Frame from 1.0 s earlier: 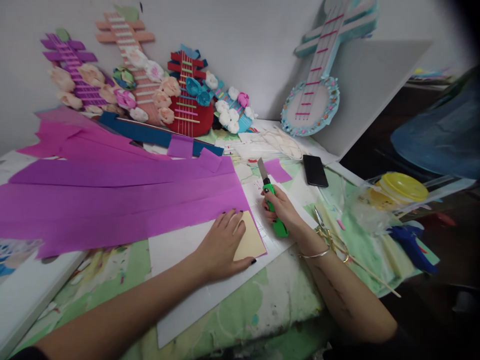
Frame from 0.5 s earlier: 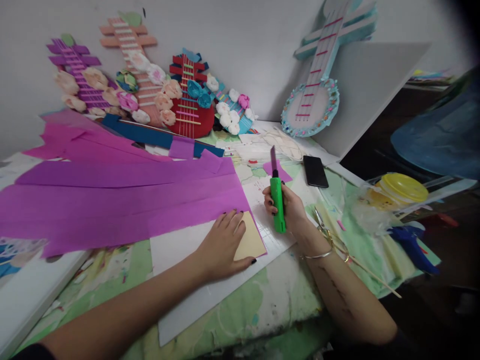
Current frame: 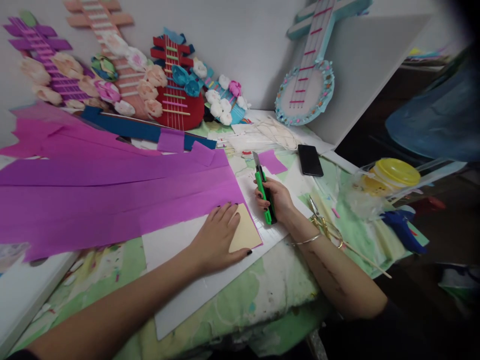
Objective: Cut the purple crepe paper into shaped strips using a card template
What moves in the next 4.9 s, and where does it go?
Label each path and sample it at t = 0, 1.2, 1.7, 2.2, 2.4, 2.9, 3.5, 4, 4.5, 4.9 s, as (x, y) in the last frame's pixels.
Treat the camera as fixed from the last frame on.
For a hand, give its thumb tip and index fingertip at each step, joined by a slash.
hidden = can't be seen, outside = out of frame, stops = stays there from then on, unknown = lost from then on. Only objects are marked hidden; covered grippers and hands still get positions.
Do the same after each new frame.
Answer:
green utility knife: (263, 193) (256, 195) (257, 196) (256, 198) (256, 198) (267, 196) (266, 203) stops
cream card template: (244, 230) (244, 230) (244, 230) (244, 230) (244, 230) (244, 230) (242, 229) (242, 228) (247, 216) (242, 224)
left hand: (249, 250)/(240, 216) (250, 250)/(241, 216) (245, 256)/(241, 215) (228, 266)/(242, 215) (231, 264)/(242, 215) (232, 263)/(241, 215) (232, 255)/(241, 214) (218, 235)/(234, 207) (218, 233)/(232, 199) (218, 233)/(233, 201)
right hand: (262, 184)/(259, 181) (254, 198)/(251, 183) (251, 193)/(249, 181) (252, 205)/(251, 174) (252, 203)/(253, 173) (267, 204)/(259, 185) (242, 220)/(253, 211) (241, 225)/(252, 223) (251, 211)/(257, 215) (249, 219)/(252, 223)

